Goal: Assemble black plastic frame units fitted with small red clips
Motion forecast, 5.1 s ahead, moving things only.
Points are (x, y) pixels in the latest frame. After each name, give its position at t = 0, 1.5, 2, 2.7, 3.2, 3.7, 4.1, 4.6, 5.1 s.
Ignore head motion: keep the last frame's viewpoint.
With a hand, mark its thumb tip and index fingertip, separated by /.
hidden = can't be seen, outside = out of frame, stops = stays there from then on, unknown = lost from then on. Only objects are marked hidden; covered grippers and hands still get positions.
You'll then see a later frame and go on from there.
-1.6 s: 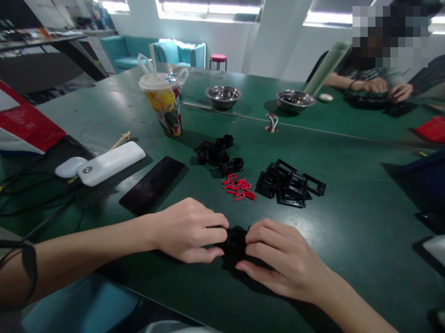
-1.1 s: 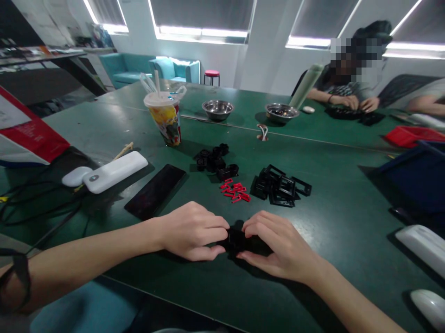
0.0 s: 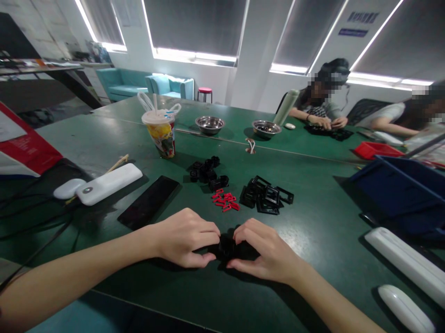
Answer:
left hand: (212, 253)/(214, 246) (225, 266)/(226, 243) (226, 238)/(223, 230) (225, 212)/(222, 206) (223, 209)/(222, 208) (222, 209)/(222, 208) (223, 209)/(224, 211) (225, 207)/(225, 209) (226, 210)/(228, 212)
right hand: (228, 266)/(237, 247) (233, 267)/(240, 244) (245, 232)/(246, 234) (243, 214)/(242, 216) (241, 215)/(240, 217) (240, 216)/(238, 217) (240, 219)/(237, 219) (238, 218)/(234, 211) (240, 216)/(235, 213)

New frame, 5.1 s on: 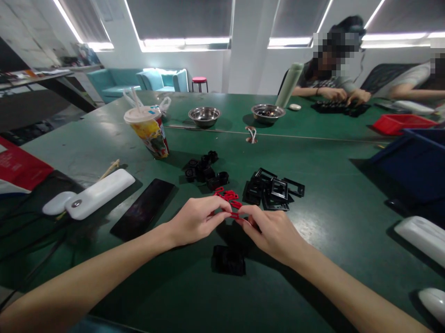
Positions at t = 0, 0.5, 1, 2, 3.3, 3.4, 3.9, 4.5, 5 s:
small red clip: (234, 216) (232, 216) (236, 219) (247, 240) (242, 259) (242, 259) (238, 260) (235, 260) (233, 263)
left hand: (226, 212)/(229, 214) (230, 219)/(232, 214) (232, 224)/(233, 218) (235, 274)/(230, 241) (234, 269)/(221, 246) (234, 272)/(221, 246) (235, 272)/(223, 246) (238, 274)/(224, 247) (232, 265)/(223, 249)
right hand: (242, 218)/(237, 213) (242, 218)/(237, 215) (241, 220)/(239, 218) (244, 240)/(248, 238) (244, 261)/(242, 256) (244, 262)/(241, 257) (240, 264)/(238, 261) (237, 264)/(233, 260) (238, 265)/(232, 262)

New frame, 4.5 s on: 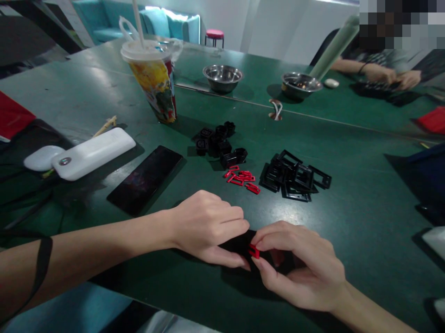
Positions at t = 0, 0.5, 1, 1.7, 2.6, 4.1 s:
left hand: (252, 263)/(236, 232) (246, 252)/(234, 234) (244, 249)/(234, 235) stops

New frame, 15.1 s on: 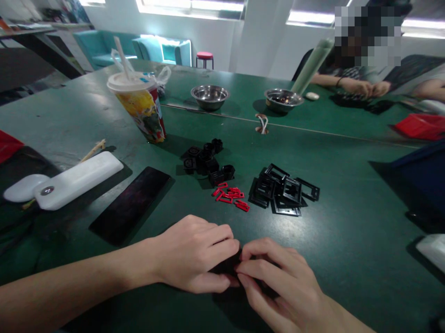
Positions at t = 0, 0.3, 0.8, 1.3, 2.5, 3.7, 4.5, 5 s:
black plastic frame unit: (231, 265) (231, 267) (239, 261) (238, 259) (238, 254) (308, 239) (310, 235) (310, 235)
small red clip: hidden hidden hidden hidden (256, 260) (313, 244) (315, 240) (315, 241)
left hand: (232, 273)/(228, 257) (233, 279)/(226, 258) (234, 270)/(230, 255) (227, 267)/(230, 251) (226, 256)/(233, 242) (216, 242)/(218, 248) stops
right hand: (252, 273)/(240, 278) (252, 269)/(241, 273) (240, 272)/(239, 258) (237, 268)/(237, 254) (251, 258)/(248, 254) (302, 238)/(298, 237) (304, 238)/(302, 236) (300, 237)/(301, 234)

